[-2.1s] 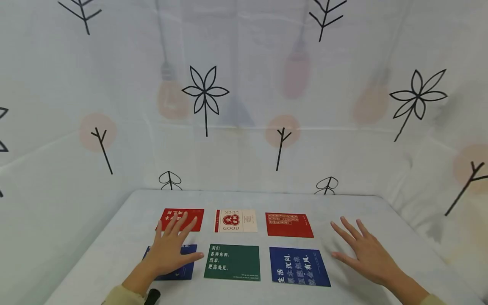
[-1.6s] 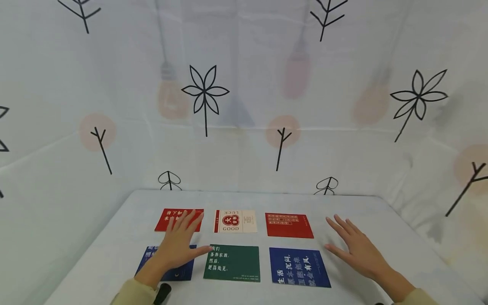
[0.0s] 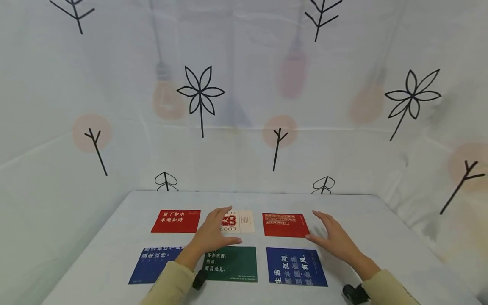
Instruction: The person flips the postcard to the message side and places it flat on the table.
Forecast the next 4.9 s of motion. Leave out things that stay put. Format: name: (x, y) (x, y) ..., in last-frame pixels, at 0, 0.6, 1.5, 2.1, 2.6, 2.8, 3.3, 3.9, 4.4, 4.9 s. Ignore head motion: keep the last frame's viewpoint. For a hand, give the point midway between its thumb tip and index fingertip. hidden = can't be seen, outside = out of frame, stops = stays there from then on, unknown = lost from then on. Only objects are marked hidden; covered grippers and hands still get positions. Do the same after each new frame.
left hand: (243, 224) (252, 223) (265, 221) (272, 223) (272, 221) (272, 220) (273, 223) (273, 223) (272, 218) (272, 219)
right hand: (317, 226) (312, 224) (305, 219) (308, 220) (309, 224) (309, 224) (309, 224) (308, 222) (313, 218) (316, 220)

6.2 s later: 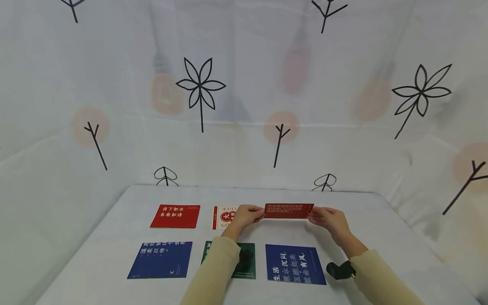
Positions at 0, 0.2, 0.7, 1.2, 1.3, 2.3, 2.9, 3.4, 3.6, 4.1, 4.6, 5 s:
red postcard with boxed lettering: (288, 211) (288, 211) (287, 210) (286, 211) (287, 211) (286, 212) (285, 215) (286, 219) stops
left hand: (271, 212) (271, 211) (269, 210) (270, 211) (270, 211) (269, 211) (270, 214) (273, 221) (273, 222) (271, 222) (271, 222) (273, 226)
right hand: (321, 208) (321, 207) (321, 208) (319, 211) (319, 211) (319, 215) (316, 221) (317, 223) (317, 223) (317, 225) stops

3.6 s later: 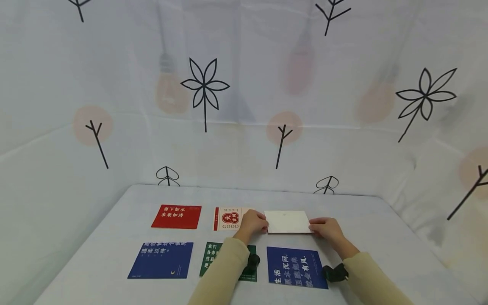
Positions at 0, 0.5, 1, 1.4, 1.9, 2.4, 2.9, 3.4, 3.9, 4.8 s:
left hand: (274, 224) (273, 224) (273, 224) (275, 228) (280, 234) (279, 242) (279, 254) (279, 260) (278, 264) (279, 255)
right hand: (319, 226) (319, 228) (319, 228) (318, 230) (314, 236) (318, 242) (318, 252) (321, 261) (322, 262) (326, 256)

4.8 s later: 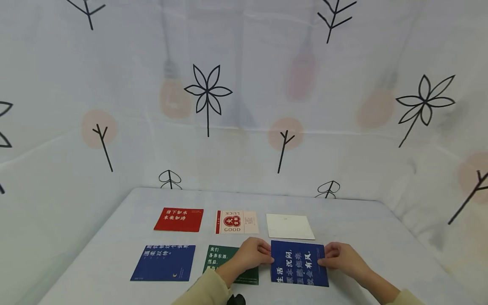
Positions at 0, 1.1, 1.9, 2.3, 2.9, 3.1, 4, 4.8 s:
blue postcard with vertical text: (299, 263) (298, 253) (299, 256) (304, 258) (302, 263) (301, 264) (300, 271) (303, 274)
right hand: (328, 260) (334, 252) (335, 253) (335, 256) (334, 261) (334, 263) (333, 269) (330, 261)

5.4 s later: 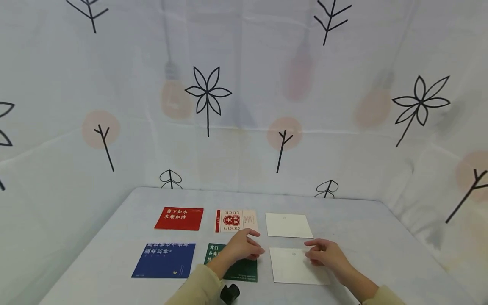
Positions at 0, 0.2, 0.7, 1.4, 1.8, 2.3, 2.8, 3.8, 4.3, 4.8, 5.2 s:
left hand: (269, 245) (264, 242) (253, 236) (239, 229) (232, 223) (227, 218) (221, 213) (221, 215) (221, 215) (220, 212) (220, 210)
right hand: (314, 252) (307, 249) (296, 243) (279, 238) (273, 232) (269, 223) (266, 217) (265, 220) (264, 218) (264, 215) (266, 212)

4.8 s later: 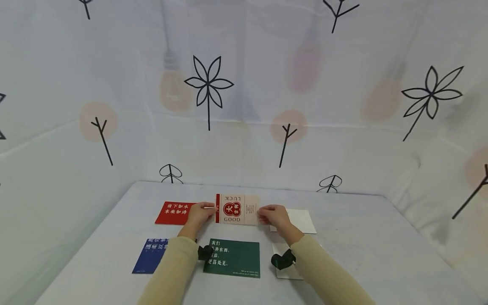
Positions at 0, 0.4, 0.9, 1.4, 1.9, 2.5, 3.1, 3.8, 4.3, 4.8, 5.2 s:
right hand: (266, 211) (268, 208) (267, 206) (268, 208) (267, 208) (266, 211) (265, 216) (264, 220) stops

